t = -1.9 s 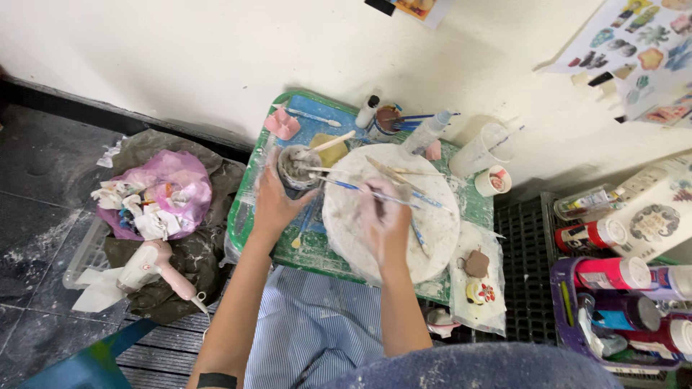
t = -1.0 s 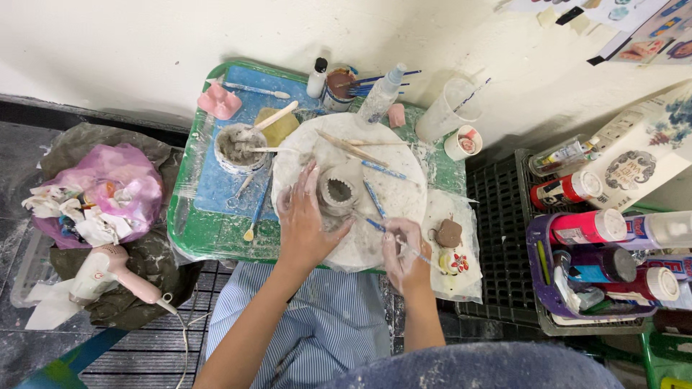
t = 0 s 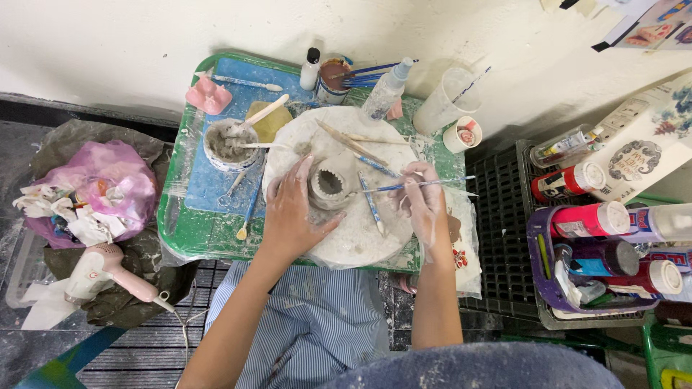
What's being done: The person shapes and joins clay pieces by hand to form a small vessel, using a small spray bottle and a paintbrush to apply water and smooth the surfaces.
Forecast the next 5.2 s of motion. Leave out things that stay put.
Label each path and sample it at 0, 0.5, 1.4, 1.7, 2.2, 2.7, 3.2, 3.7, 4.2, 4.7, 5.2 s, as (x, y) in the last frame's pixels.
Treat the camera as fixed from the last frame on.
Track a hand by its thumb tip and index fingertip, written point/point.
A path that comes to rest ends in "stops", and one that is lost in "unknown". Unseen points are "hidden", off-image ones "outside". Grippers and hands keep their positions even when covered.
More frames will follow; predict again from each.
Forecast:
thin blue paintbrush: (411, 185) (409, 182) (409, 181) (405, 180) (396, 187) (403, 215) (414, 206) (395, 204) (392, 198) (415, 206) (369, 213)
left hand: (342, 216)/(307, 156) (347, 208)/(309, 147) (347, 209)/(309, 150) (345, 206)/(307, 149) (344, 207)/(306, 148) (346, 210)/(306, 146) (343, 209)/(306, 146) (338, 207)/(305, 132) (335, 202)/(303, 132) (330, 206)/(304, 135) (328, 196)/(305, 141)
right hand: (410, 180)/(405, 171) (407, 178)/(402, 170) (409, 176)/(406, 168) (401, 177)/(399, 171) (393, 188)/(395, 174) (386, 214)/(389, 201) (405, 206)/(409, 192) (396, 204)/(398, 194) (389, 198)/(388, 191) (413, 197)/(403, 191) (341, 203)/(365, 195)

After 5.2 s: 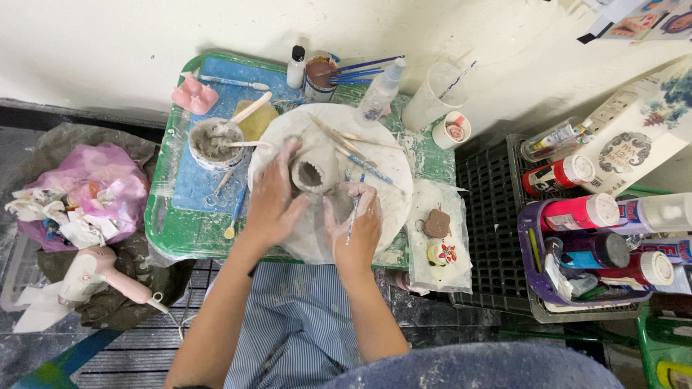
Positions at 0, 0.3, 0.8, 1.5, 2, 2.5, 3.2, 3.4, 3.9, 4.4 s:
thin blue paintbrush: (356, 210) (361, 209) (364, 213) (349, 218) (364, 229) (341, 234) (347, 230) (351, 233) (345, 224) (360, 224)
left hand: (314, 194)/(289, 138) (318, 199)/(287, 148) (316, 202)/(289, 149) (317, 202)/(287, 150) (314, 202)/(286, 150) (315, 201)/(283, 150) (313, 201)/(282, 150) (321, 206)/(282, 148) (324, 199)/(284, 141) (323, 208)/(285, 140)
right hand: (327, 201)/(351, 192) (331, 199)/(354, 195) (337, 201)/(356, 201) (331, 204)/(341, 199) (340, 220)/(354, 218) (319, 233)/(335, 224) (330, 231)/(344, 222) (331, 225)/(345, 218) (335, 219)/(343, 211) (343, 214)/(355, 209)

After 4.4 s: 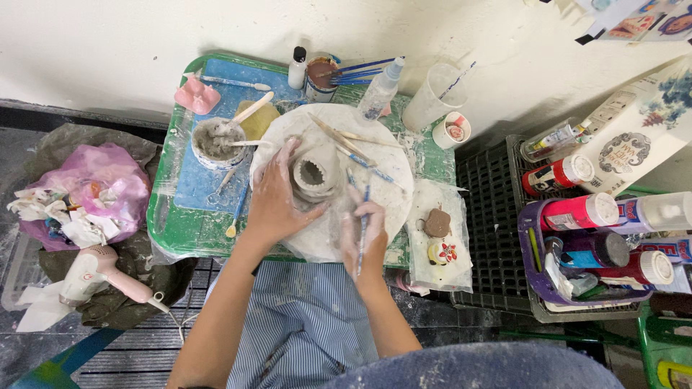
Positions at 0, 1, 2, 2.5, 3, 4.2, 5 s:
thin blue paintbrush: (363, 225) (374, 226) (375, 223) (366, 212) (377, 215) (374, 210) (378, 205)
small gray clay vessel: (315, 173) (313, 157) stops
left hand: (328, 208)/(290, 140) (303, 189)/(282, 128) (315, 191)/(287, 132) (313, 194)/(286, 133) (318, 191)/(287, 133) (313, 196)/(286, 136) (315, 193)/(283, 138)
right hand: (346, 215)/(359, 210) (374, 215)/(372, 205) (366, 216)/(365, 208) (361, 209)/(358, 202) (368, 209)/(365, 202) (365, 204)/(361, 199) (370, 199)/(364, 195)

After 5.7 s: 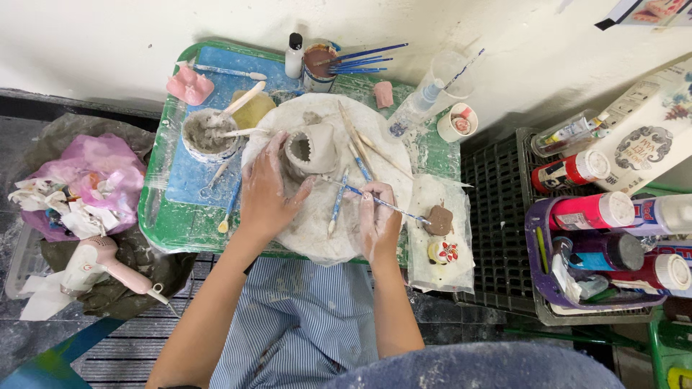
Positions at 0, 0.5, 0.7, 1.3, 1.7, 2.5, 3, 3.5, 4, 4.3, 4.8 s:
thin blue paintbrush: (376, 200) (378, 201) (392, 208) (384, 209) (384, 210) (374, 189) (379, 188) (360, 204) (355, 208) (361, 207) (370, 192)
left hand: (311, 183)/(280, 132) (309, 182)/(279, 133) (307, 179)/(278, 132) (307, 178)/(277, 131) (298, 179)/(278, 134) (315, 195)/(277, 148) stops
right hand: (369, 196)/(364, 190) (370, 196)/(365, 192) (380, 199)/(376, 193) (373, 201)/(370, 193) (373, 202)/(369, 196) (367, 184)/(364, 180) (373, 186)/(369, 182) (351, 198)/(347, 194) (343, 200)/(340, 195) (349, 200)/(346, 197) (360, 189)/(361, 187)

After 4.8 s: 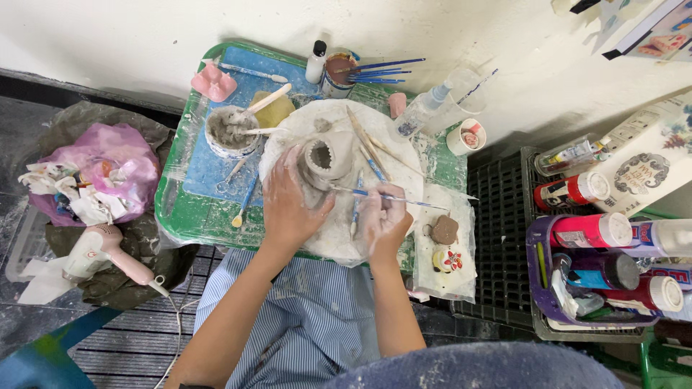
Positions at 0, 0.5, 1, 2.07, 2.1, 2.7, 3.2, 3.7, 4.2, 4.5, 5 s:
thin blue paintbrush: (385, 197) (385, 192) (387, 181) (383, 180) (382, 180) (414, 186) (379, 181) (444, 203) (399, 222) (414, 253) (366, 240)
small gray clay vessel: (325, 160) (326, 160) (325, 161) (326, 160) (326, 160) (325, 161) (325, 162) (326, 163) (325, 158) (323, 182) (323, 182)
left hand: (333, 195)/(296, 145) (334, 196)/(297, 148) (334, 194)/(297, 148) (333, 192)/(297, 148) (333, 192)/(297, 148) (335, 197)/(297, 151) (335, 194)/(298, 149) (335, 196)/(297, 151) (317, 190)/(297, 141) (287, 267)/(268, 240) (322, 262)/(296, 228)
right hand: (375, 193)/(376, 192) (375, 189)/(375, 187) (375, 175)/(375, 178) (374, 171)/(373, 175) (375, 171)/(373, 174) (399, 176)/(396, 177) (371, 174)/(371, 174) (428, 191)/(425, 188) (395, 218)/(399, 210) (417, 243)/(414, 238) (363, 225)/(377, 233)

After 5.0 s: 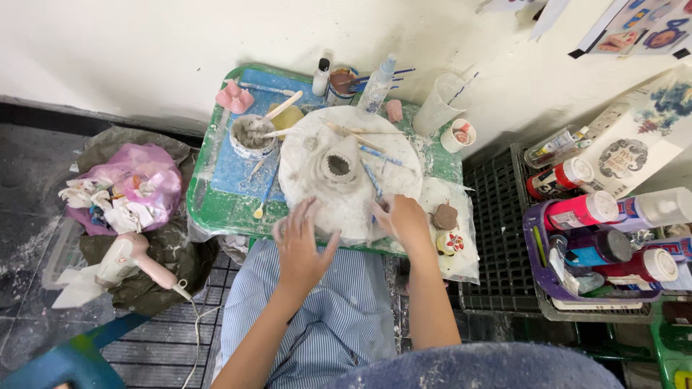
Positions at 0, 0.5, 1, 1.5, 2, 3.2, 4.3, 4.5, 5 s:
thin blue paintbrush: (376, 205) (374, 166) stops
small gray clay vessel: (338, 169) (340, 159) (343, 158) (337, 161) (342, 157) (342, 156) (341, 157) (341, 157) (338, 150)
blue modeling tool with white tips: (372, 180) (380, 166) (423, 154) (415, 169) (391, 148) (385, 142) (388, 137) (390, 136) (408, 166)
left hand: (338, 235)/(314, 205) (356, 184)/(314, 131) (356, 183)/(318, 132) (353, 184)/(312, 134) (358, 181)/(317, 130) (359, 182)/(316, 131) (359, 182)/(317, 131) (359, 182)/(317, 131) (350, 178)/(320, 115)
right hand: (372, 205)/(385, 213) (389, 190)/(395, 165) (434, 170)/(436, 161) (417, 160)/(411, 150) (380, 160)/(380, 164) (374, 154)/(373, 159) (375, 150)/(374, 156) (379, 149)/(377, 154) (389, 174)/(392, 169)

